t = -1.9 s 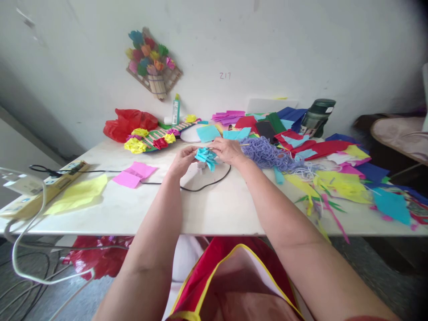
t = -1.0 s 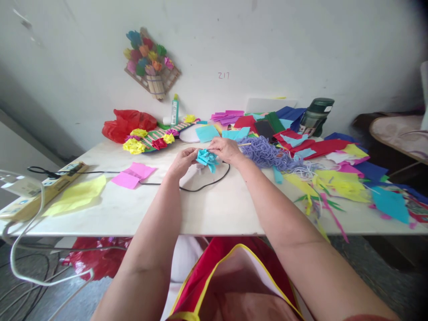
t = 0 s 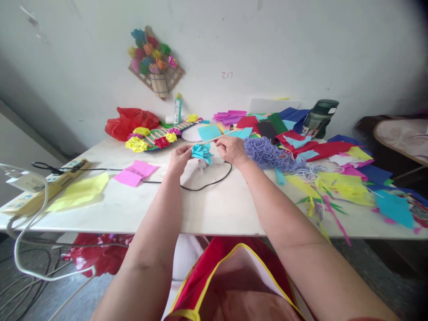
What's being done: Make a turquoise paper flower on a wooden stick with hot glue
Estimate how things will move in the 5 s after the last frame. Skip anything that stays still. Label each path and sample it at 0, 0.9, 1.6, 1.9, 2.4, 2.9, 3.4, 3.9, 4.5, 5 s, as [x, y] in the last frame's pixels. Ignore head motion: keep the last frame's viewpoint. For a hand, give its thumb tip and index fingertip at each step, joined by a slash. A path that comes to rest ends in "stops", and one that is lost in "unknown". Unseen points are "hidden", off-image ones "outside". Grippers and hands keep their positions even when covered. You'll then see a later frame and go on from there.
turquoise paper flower: [202, 153] [198, 153] [202, 156] [202, 156] [203, 156] [203, 156] [203, 156] [202, 156] [189, 147] [196, 152]
thin wooden stick: [215, 138] [210, 138] [212, 142] hidden hidden hidden hidden hidden [195, 131] [207, 138]
white hot glue gun: [210, 160] [227, 148] [224, 140] [223, 140] [222, 141] [222, 141] [221, 141] [222, 141] [220, 150] [216, 161]
left hand: [198, 147]/[197, 148] [194, 146]/[192, 147] [198, 149]/[197, 151] [198, 149]/[197, 152] [199, 150]/[198, 152] [199, 150]/[199, 152] [199, 150]/[198, 152] [198, 149]/[197, 151] [183, 141]/[182, 144] [193, 145]/[191, 148]
right hand: [219, 147]/[214, 146] [232, 155]/[230, 153] [224, 152]/[227, 151] [223, 152]/[224, 150] [222, 152]/[223, 151] [221, 152]/[220, 149] [221, 152]/[221, 148] [221, 152]/[220, 149] [224, 156]/[219, 148] [220, 155]/[218, 152]

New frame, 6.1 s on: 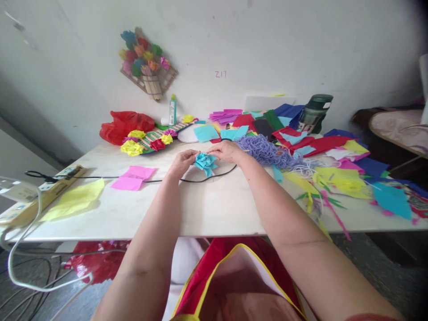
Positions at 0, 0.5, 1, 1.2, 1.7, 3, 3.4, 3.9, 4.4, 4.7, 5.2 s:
thin wooden stick: [213, 152] [213, 152] [212, 152] [213, 150] [213, 148] [215, 148] [215, 148] [216, 148] [215, 147] [216, 146] [217, 139]
right hand: [208, 154]/[206, 153] [207, 154]/[204, 152] [207, 155]/[202, 151] [209, 150]/[206, 146] [215, 147]/[215, 149] [218, 149]/[219, 148] [219, 149]/[219, 149] [218, 149]/[220, 149] [218, 148]/[219, 149] [221, 146]/[220, 147] [219, 143]/[223, 146]

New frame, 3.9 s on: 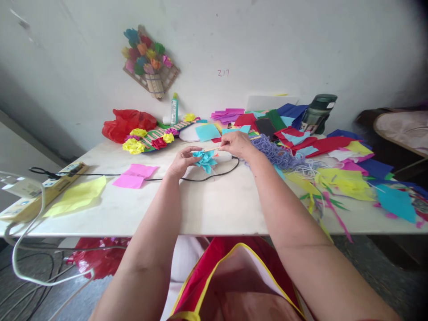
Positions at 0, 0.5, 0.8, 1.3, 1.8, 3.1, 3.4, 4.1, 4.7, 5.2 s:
thin wooden stick: [217, 147] [216, 146] [218, 145] [219, 138] [210, 140] [202, 149] [204, 145] [208, 150] stops
left hand: [202, 158]/[201, 150] [204, 158]/[202, 151] [203, 158]/[200, 151] [202, 156]/[195, 150] [206, 158]/[197, 151] [200, 158]/[197, 162] [200, 156]/[199, 160] [204, 158]/[201, 162] [204, 157]/[203, 161] [203, 158]/[202, 158]
right hand: [219, 148]/[221, 148] [220, 147]/[220, 148] [222, 146]/[222, 146] [220, 142]/[224, 145] [208, 145]/[211, 148] [204, 153]/[212, 158] [203, 148]/[210, 156] unknown

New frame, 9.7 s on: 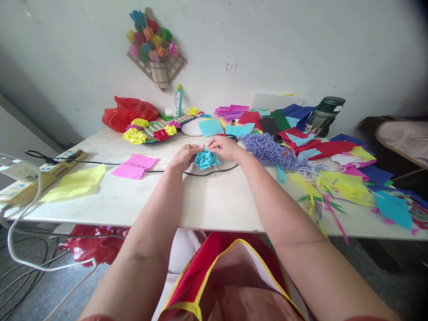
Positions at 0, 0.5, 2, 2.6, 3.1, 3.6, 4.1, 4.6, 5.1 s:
thin wooden stick: hidden [228, 148] [227, 147] [224, 146] [222, 146] [226, 145] [228, 143] [222, 142] [222, 142]
left hand: [206, 149]/[202, 153] [206, 148]/[201, 152] [206, 146]/[200, 151] [207, 149]/[201, 151] [205, 148]/[202, 138] [208, 152]/[206, 146] stops
right hand: [209, 150]/[206, 153] [210, 149]/[207, 152] [214, 148]/[207, 149] [214, 149]/[207, 147] [214, 148]/[206, 145] [213, 146]/[208, 146] [213, 145]/[208, 145] [214, 144]/[212, 145] [213, 145]/[209, 143]

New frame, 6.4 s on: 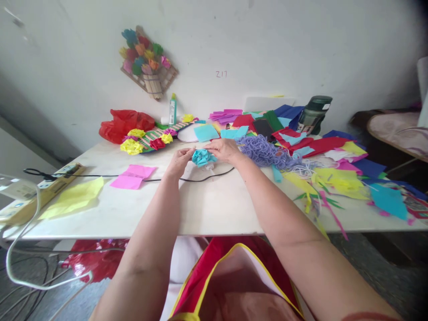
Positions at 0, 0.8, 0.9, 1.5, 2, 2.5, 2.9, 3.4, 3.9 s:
turquoise paper flower: [203, 158] [194, 152] [195, 153] [195, 153] [199, 157] [203, 159] [202, 159] [197, 155] [198, 156]
thin wooden stick: [213, 146] [203, 139] [203, 140] [205, 142] [212, 149] stops
white hot glue gun: [211, 166] [211, 161] [211, 161] [223, 143] [222, 140] [215, 138] [221, 137] [221, 138] [221, 141]
left hand: [198, 147]/[197, 156] [188, 142]/[187, 152] [188, 142]/[187, 153] [189, 145]/[187, 157] [195, 151]/[195, 155] [198, 152]/[198, 159] [197, 151]/[196, 160] [196, 151]/[197, 155] [196, 151]/[198, 154]
right hand: [208, 150]/[202, 148] [216, 164]/[212, 153] [216, 164]/[213, 154] [227, 151]/[225, 148] [226, 153]/[223, 151] [210, 153]/[211, 149] [220, 153]/[219, 150] [220, 153]/[218, 150] [225, 157]/[222, 154]

